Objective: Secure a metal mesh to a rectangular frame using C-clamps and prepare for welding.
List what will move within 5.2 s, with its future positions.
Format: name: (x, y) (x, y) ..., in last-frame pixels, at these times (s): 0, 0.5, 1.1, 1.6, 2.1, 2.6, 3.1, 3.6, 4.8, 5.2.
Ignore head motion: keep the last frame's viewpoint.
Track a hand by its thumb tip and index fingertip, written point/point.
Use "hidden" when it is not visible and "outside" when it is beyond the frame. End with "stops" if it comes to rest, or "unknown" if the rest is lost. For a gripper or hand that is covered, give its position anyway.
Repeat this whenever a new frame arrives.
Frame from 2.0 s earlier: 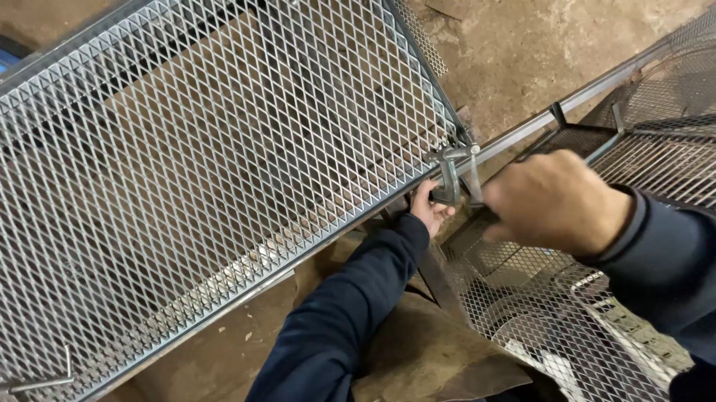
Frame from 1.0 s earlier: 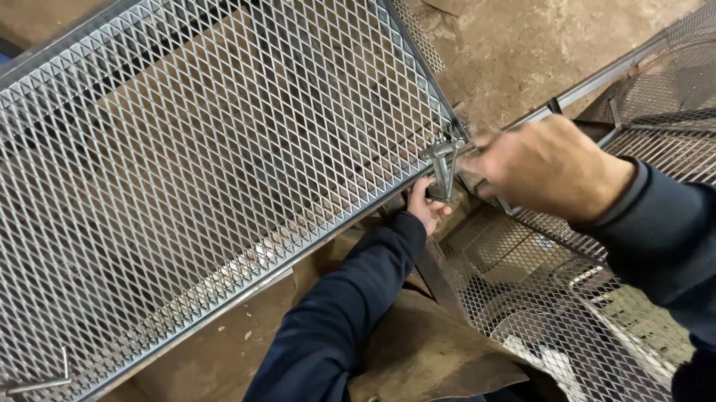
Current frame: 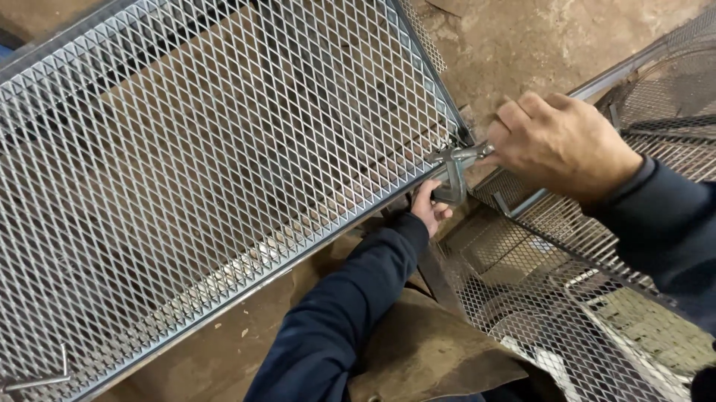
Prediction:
gray metal C-clamp: (455, 175) (454, 178) (458, 183) (460, 173) (464, 188) (460, 190) (456, 181) (471, 177) stops
left hand: (438, 181)/(439, 190) (440, 181)/(441, 188) (447, 193)/(447, 197) (447, 194)/(452, 196) (475, 210)/(473, 186) (470, 214)/(459, 188) (468, 225)/(470, 188) (469, 219)/(466, 200) (450, 225)/(436, 198) (226, 291)/(182, 310)
right hand: (491, 158)/(519, 144) (479, 176)/(523, 185) (496, 211)/(455, 165) (446, 197)/(462, 158) (457, 207)/(459, 197) (432, 168)/(434, 176) (455, 181)/(457, 176) (476, 119)/(477, 122) (498, 178)/(511, 127) (481, 250)/(507, 208)

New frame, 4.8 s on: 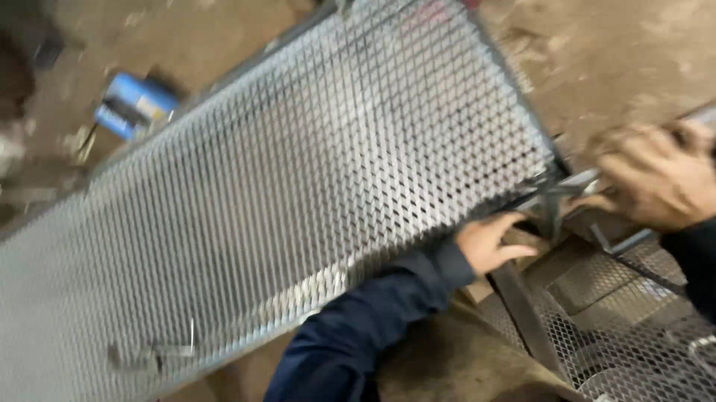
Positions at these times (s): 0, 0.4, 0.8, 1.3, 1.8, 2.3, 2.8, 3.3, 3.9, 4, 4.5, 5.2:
gray metal C-clamp: (143, 358) (143, 358) (143, 358) (148, 357) (167, 347) outside (256, 379) (229, 343) (224, 362) (228, 359) (238, 354) (226, 360)
left hand: (525, 257)/(510, 229) (311, 297)/(275, 308) (312, 301)/(279, 309) (126, 363)/(97, 391) (129, 351)/(110, 368) outside (234, 401)/(236, 393) (242, 348)/(254, 347) (239, 351)/(241, 352) (236, 353)/(238, 349) (252, 351)/(250, 342) (243, 351)/(242, 353)
right hand: (577, 214)/(592, 166) (558, 285)/(589, 245) (499, 355)/(513, 323) (372, 388)/(372, 380) outside outside (219, 370)/(233, 360) (128, 367)/(144, 355) outside outside/(155, 384) outside/(166, 388) outside/(134, 388)

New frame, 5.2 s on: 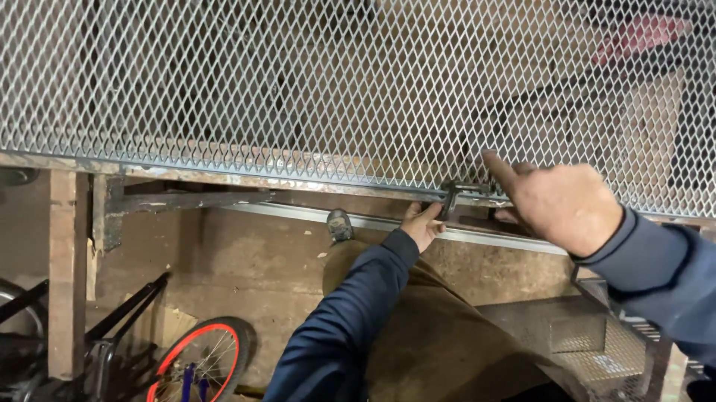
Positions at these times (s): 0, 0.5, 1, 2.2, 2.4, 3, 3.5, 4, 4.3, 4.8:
right hand: (495, 221)/(492, 153) (519, 209)/(520, 212) (491, 243)/(468, 189) (481, 200)/(464, 193) (474, 174)/(458, 151) (477, 226)/(475, 180) (471, 227)/(480, 172) (500, 215)/(511, 186) (472, 246)/(481, 197) (477, 243)/(493, 214)

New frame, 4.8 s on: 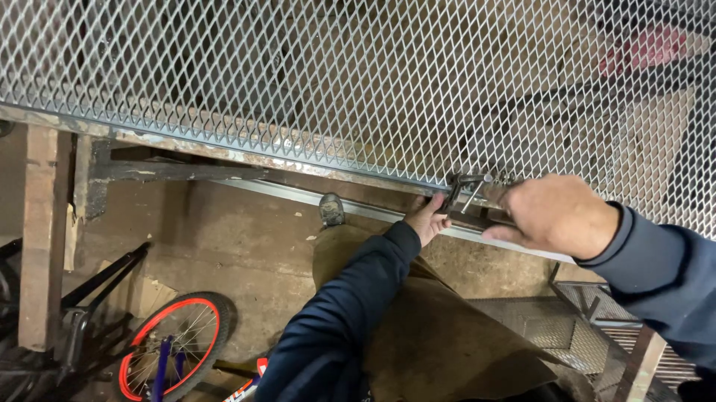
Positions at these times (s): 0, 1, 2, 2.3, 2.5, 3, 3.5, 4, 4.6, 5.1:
right hand: (488, 244)/(507, 216) (492, 190)/(467, 178) (511, 193)/(485, 178) (505, 179)/(468, 163) (506, 191)/(502, 162) (499, 217)/(495, 186) (504, 183)/(547, 171) (500, 210)/(546, 233) (494, 184)/(503, 182) (509, 199)/(545, 192)

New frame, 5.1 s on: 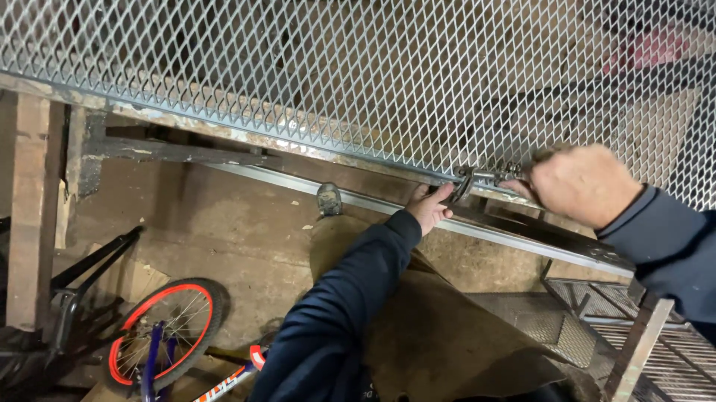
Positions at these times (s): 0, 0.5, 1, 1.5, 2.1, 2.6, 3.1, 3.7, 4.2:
left hand: (447, 187)/(445, 186) (447, 188)/(446, 185) (450, 189)/(448, 189) (448, 187)/(447, 186) (449, 189)/(449, 187) (445, 188)/(446, 186) (440, 186)/(446, 191) (471, 199)/(468, 172) (467, 193)/(450, 193)
right hand: (512, 191)/(548, 185) (516, 192)/(503, 180) (508, 187)/(508, 141) (539, 176)/(503, 160) (513, 188)/(471, 168) (523, 170)/(524, 155) (492, 191)/(518, 182) (481, 184)/(466, 186) (513, 225)/(480, 179)

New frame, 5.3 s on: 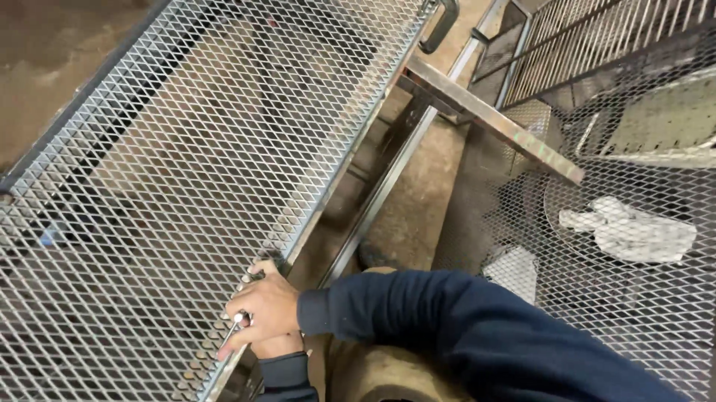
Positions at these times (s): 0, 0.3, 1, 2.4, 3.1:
gray metal C-clamp: (244, 316) (244, 303) (341, 225) hidden hidden
left hand: (287, 304)/(271, 292) (279, 314)/(258, 302) (438, 389)/(432, 399) outside outside
right hand: (229, 359)/(245, 324) (226, 343)/(245, 316) (396, 304)/(390, 293) outside outside

